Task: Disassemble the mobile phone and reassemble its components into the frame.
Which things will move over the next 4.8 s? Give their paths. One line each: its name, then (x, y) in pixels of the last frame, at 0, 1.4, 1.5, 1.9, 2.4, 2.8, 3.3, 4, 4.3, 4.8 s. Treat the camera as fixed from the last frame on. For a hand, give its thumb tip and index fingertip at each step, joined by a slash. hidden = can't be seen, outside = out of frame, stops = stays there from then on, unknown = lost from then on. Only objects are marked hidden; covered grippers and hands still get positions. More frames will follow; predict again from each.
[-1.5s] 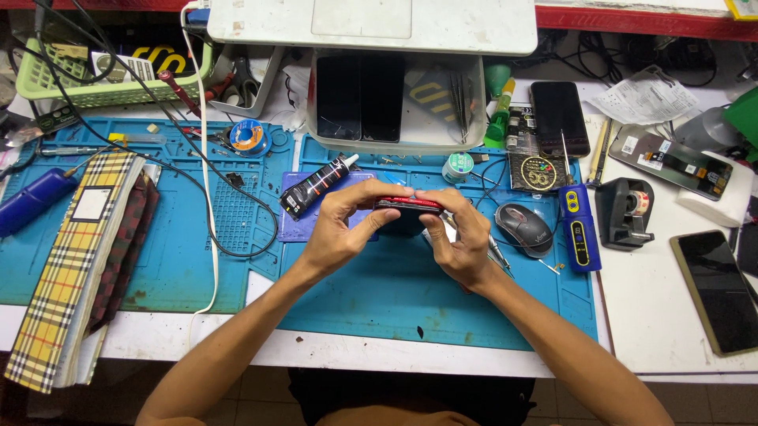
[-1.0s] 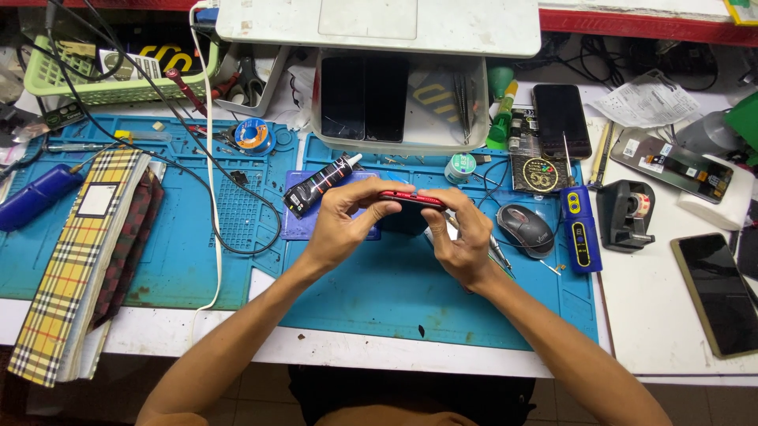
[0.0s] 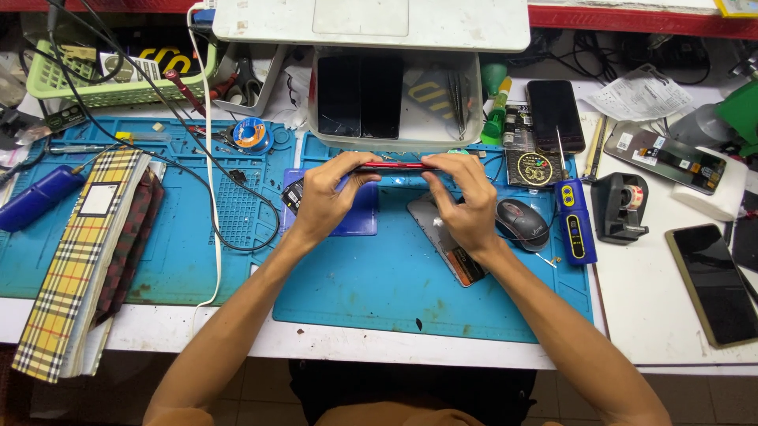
pink-red phone frame: (397, 168) (400, 188) (404, 199) (404, 201) (417, 176) (400, 179) (388, 177) (398, 160) (375, 193) (387, 235)
silver precision screwdriver: (492, 234) (492, 234) (492, 234) (492, 234) (492, 234) (492, 234) (492, 234) (492, 234) (492, 234) (471, 203)
left hand: (379, 173)/(381, 166) (397, 195)/(397, 182) (404, 203)/(406, 191) (400, 205)/(405, 194) (388, 181)/(393, 170) (381, 179)/(393, 167) (387, 181)/(370, 143) (347, 144)/(380, 162) (379, 173)/(382, 169) (400, 215)/(395, 183)
right hand: (425, 171)/(422, 160) (410, 198)/(415, 172) (410, 204)/(413, 180) (413, 205)/(412, 191) (428, 183)/(442, 167) (416, 180)/(408, 170) (425, 180)/(415, 175) (429, 180)/(421, 177) (372, 260)/(373, 238) (449, 187)/(478, 203)

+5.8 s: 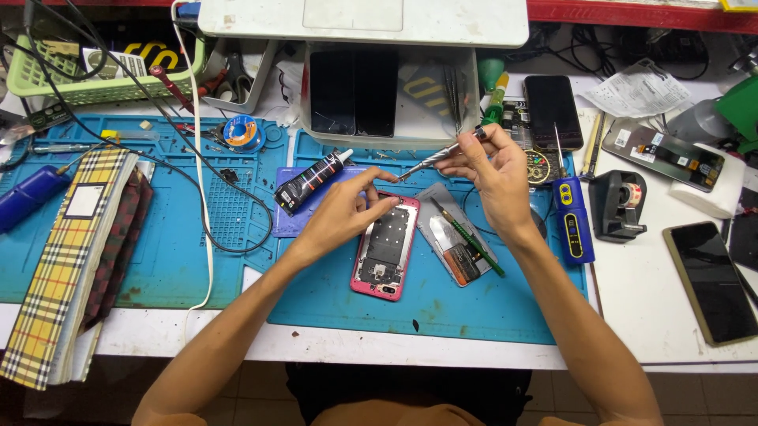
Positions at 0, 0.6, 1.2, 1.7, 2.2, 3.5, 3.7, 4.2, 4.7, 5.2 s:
silver precision screwdriver: (441, 155) (435, 160) (438, 163) (438, 165) (433, 174) (439, 162) (435, 163) (440, 162) (425, 169) (430, 178)
left hand: (394, 203)/(397, 179) (384, 182)/(392, 182) (387, 185)/(390, 173) (385, 181)/(388, 174) (379, 174)/(381, 175) (336, 176)/(336, 173) (321, 172)/(328, 178) (330, 170)/(323, 171) (369, 174)/(369, 170) (371, 177)/(381, 161)
right hand: (462, 136)/(461, 142) (442, 156)/(443, 147) (445, 156)/(444, 153) (439, 160)/(441, 156) (429, 173)/(436, 169) (440, 163)/(446, 161) (437, 163)/(443, 160) (442, 158)/(447, 155) (425, 167)/(429, 162) (425, 185)/(427, 173)

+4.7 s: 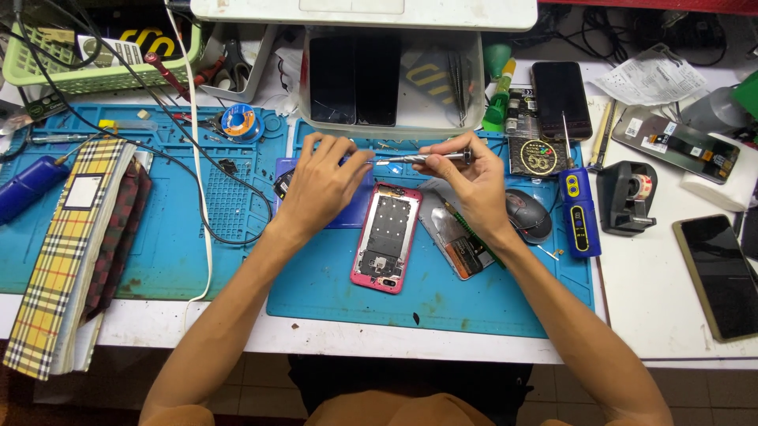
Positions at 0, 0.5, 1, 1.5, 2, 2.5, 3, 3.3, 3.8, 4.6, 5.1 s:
silver precision screwdriver: (424, 157) (430, 167) (431, 166) (433, 172) (419, 170) (415, 174) (415, 175) (413, 170) (417, 171) (423, 169) (436, 162)
left hand: (369, 163)/(369, 159) (371, 167)/(381, 150) (378, 179)/(382, 170) (377, 178)/(381, 171) (377, 174)/(382, 153) (378, 169)/(381, 161) (374, 168)/(378, 168) (371, 166)/(374, 168) (375, 170)/(376, 171) (384, 175)/(386, 175) (375, 169)/(378, 167)
right hand: (426, 156)/(429, 151) (426, 174)/(428, 162) (436, 180)/(441, 172) (438, 182)/(437, 173) (419, 176)/(424, 172) (405, 175)/(402, 159) (402, 176)/(402, 164) (401, 174)/(399, 156) (414, 170)/(413, 161) (416, 171)/(414, 160) (434, 164)/(426, 153)

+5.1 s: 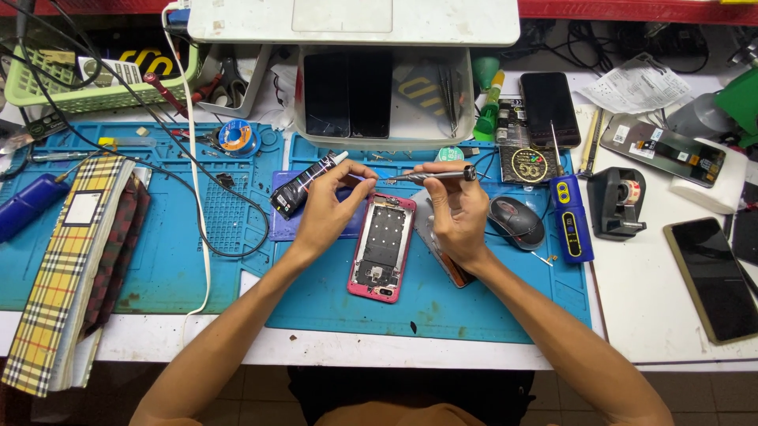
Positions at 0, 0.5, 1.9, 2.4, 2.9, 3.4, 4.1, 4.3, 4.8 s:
silver precision screwdriver: (432, 175) (428, 176) (441, 163) (435, 167) (432, 170) (418, 175) stops
left hand: (373, 182)/(376, 180) (379, 185)/(380, 184) (392, 227)/(399, 228) (409, 255)/(408, 229) (408, 251)/(407, 227) (405, 230)/(402, 214) (403, 230)/(401, 212) stops
right hand: (431, 177)/(423, 166) (427, 179)/(419, 170) (438, 170)/(480, 134) (432, 173)/(459, 145) (430, 176)/(456, 149) (418, 183)/(437, 156) (406, 192)/(424, 177) (405, 188)/(427, 176) (410, 186)/(429, 172)

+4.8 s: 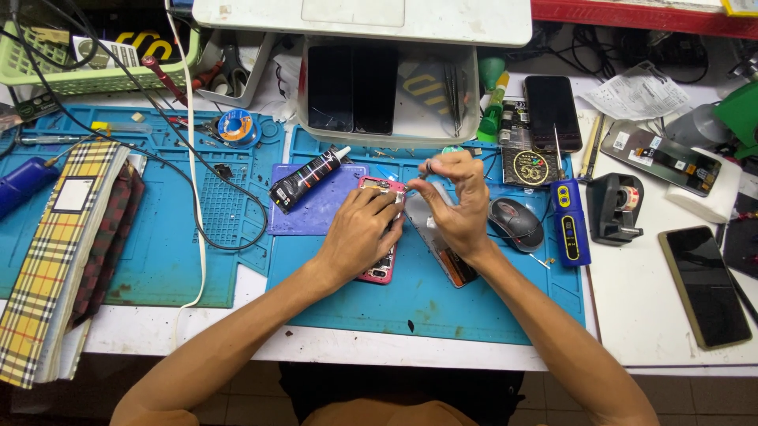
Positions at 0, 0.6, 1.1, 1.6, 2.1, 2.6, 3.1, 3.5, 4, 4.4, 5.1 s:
silver precision screwdriver: (423, 174) (425, 171) (415, 182) (423, 180) (431, 173) (452, 160) (444, 167) (444, 171) (444, 169) (439, 173) (432, 175)
left hand: (402, 219)/(404, 209) (392, 197)/(397, 178) (390, 190)/(393, 189) (391, 190)/(393, 189) (387, 187)/(388, 182) (389, 184)/(393, 184) (389, 186)/(392, 186) (391, 189)/(394, 188) (412, 226)/(375, 186) (401, 239)/(398, 199) (400, 249)/(413, 207)
right hand: (416, 179)/(436, 166) (429, 170)/(449, 155) (421, 186)/(440, 173) (426, 183)/(451, 168) (437, 174)/(468, 162) (470, 155)/(505, 144) (460, 162)/(493, 149) (462, 164)/(497, 157) (455, 167)/(481, 159) (452, 172)/(467, 164) (442, 172)/(449, 159)

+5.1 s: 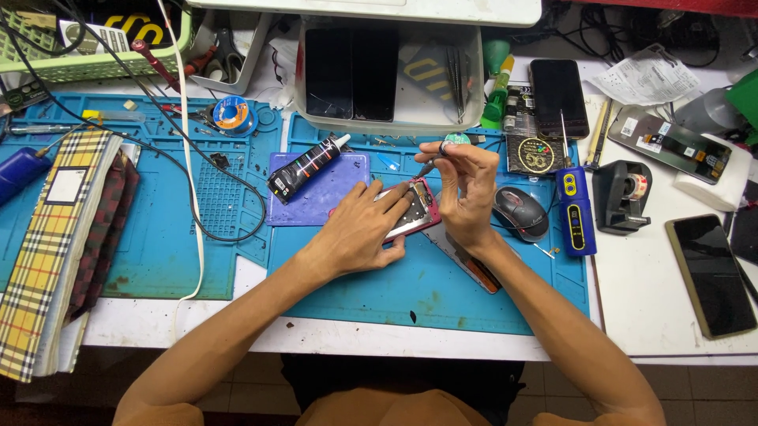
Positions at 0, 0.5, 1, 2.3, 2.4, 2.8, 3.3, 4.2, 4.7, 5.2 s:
silver precision screwdriver: (431, 163) (431, 163) (430, 161) (437, 159) (436, 158) (433, 164) (430, 164) (441, 159) (447, 158) (430, 171)
left hand: (399, 240)/(412, 197) (399, 240)/(412, 197) (403, 234)/(411, 199) (397, 189)/(393, 189) (397, 189)/(396, 188) (395, 185)/(395, 185) (389, 183)/(388, 184) (389, 180)/(388, 179) (389, 183)/(391, 183) (406, 240)/(404, 186)
right hand: (441, 160)/(449, 147) (426, 161)/(446, 151) (424, 159)/(444, 147) (447, 149)/(479, 129) (451, 147)/(482, 128) (445, 153)/(477, 135) (442, 158)/(472, 142) (458, 153)/(490, 142) (460, 143)/(501, 133) (436, 165)/(443, 150)

